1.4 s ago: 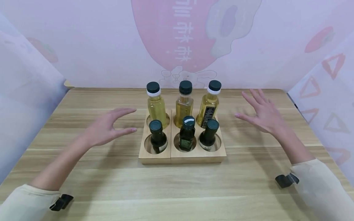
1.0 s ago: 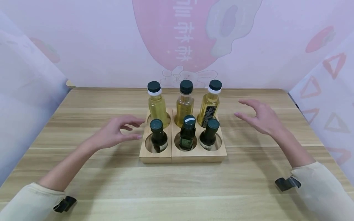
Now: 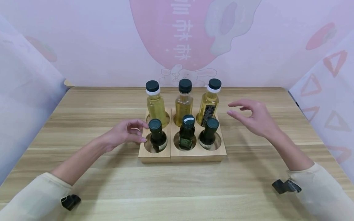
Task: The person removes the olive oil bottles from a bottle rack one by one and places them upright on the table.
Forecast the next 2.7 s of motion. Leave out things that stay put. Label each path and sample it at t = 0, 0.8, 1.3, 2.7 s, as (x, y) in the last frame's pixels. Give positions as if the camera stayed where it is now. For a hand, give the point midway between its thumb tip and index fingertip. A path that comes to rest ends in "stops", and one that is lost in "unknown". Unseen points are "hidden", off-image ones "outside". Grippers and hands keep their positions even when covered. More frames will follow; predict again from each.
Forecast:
right hand: (221, 110) (219, 108) (209, 119) (204, 126)

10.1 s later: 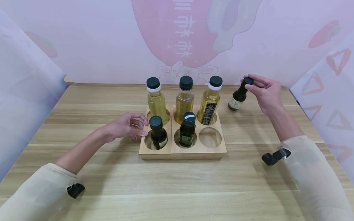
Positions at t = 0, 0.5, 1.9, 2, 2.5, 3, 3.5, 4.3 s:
right hand: (239, 80) (237, 79) (238, 79) (238, 79) (239, 75) (238, 68) (226, 75) (211, 85)

